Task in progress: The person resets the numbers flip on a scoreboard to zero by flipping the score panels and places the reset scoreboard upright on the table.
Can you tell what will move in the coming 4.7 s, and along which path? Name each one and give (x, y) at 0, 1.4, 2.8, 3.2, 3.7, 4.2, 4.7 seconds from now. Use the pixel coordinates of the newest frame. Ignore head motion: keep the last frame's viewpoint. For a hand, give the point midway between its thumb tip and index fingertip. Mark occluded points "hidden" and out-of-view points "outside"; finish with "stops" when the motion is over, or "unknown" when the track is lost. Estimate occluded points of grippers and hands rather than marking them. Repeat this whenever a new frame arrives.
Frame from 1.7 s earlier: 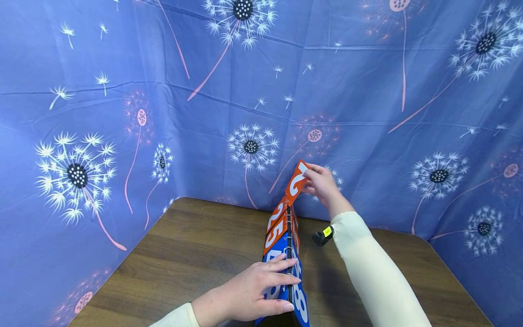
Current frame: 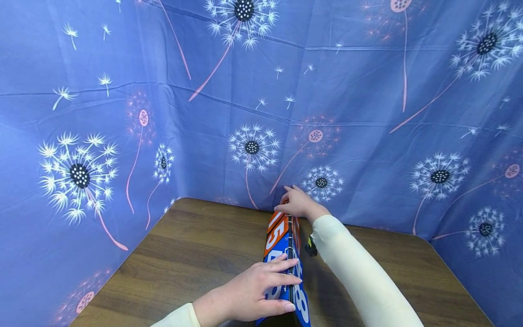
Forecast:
orange number card 1/0: hidden (295, 215) (311, 207) (310, 193) (296, 184) (279, 185) (273, 218)
right hand: (283, 211) (304, 218) (321, 200) (324, 184) (303, 172) (279, 183) (278, 205)

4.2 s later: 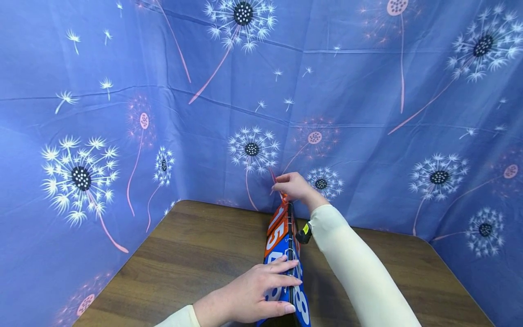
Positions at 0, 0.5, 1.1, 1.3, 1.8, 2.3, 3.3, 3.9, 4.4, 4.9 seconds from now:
orange number card 1/0: (279, 186) (272, 219) (274, 221) (276, 219) (278, 212) stops
right hand: (278, 184) (277, 206) (282, 214) (277, 212) (288, 194) (306, 219) (302, 236) (311, 241) (312, 235) (315, 234)

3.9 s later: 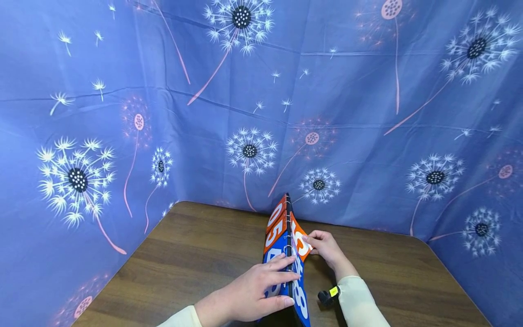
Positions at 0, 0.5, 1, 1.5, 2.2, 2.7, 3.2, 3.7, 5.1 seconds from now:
orange number card 5/4: (301, 240) (301, 238) (301, 236) (303, 235) (311, 228) (310, 213) (307, 206) (293, 196) (270, 233)
right hand: (309, 241) (310, 235) (313, 235) (317, 237) (329, 224) (330, 209) (315, 208) (296, 201) (279, 238)

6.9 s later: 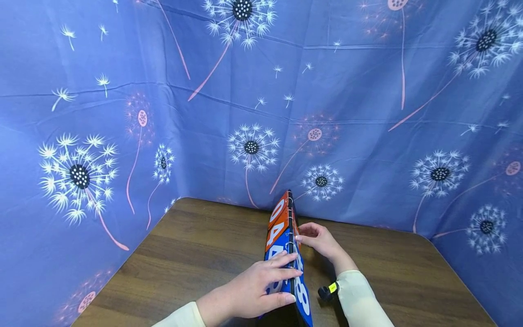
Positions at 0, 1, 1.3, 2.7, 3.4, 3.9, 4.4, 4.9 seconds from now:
orange number card 4/3: (296, 233) (302, 236) (304, 232) (313, 205) (304, 201) (282, 201) (263, 207) (266, 221)
right hand: (303, 234) (311, 232) (315, 230) (325, 204) (306, 204) (287, 204) (281, 219) (280, 225)

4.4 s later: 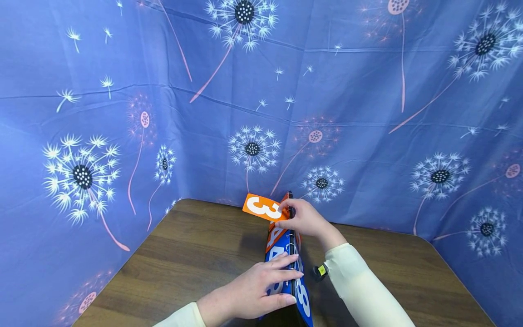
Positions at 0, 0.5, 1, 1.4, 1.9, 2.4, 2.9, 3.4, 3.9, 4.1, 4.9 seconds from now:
orange number card 4/3: (264, 208) (267, 223) (275, 234) stops
orange number card 3/2: hidden hidden hidden hidden (296, 233) (300, 238) (304, 237) (306, 231) (316, 223) (316, 217) (313, 208)
right hand: (282, 220) (281, 226) (285, 229) (286, 216) (301, 228) (305, 238) (315, 239) (320, 228) (334, 214) (336, 210) (326, 205)

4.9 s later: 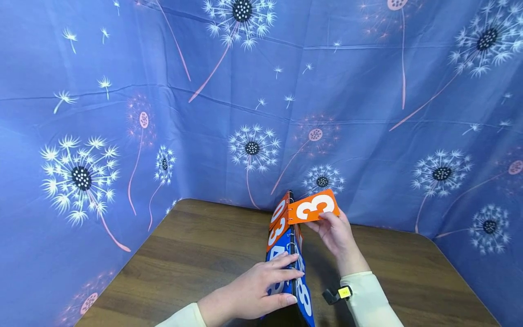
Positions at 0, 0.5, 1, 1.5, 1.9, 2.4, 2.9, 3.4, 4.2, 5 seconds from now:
orange number card 3/2: (313, 207) (307, 202) (274, 198) (263, 223) (270, 237) (277, 232) stops
right hand: (326, 204) (313, 201) (282, 207) (277, 227) (281, 234) (278, 222) (303, 217) (302, 230) (311, 238) (319, 228)

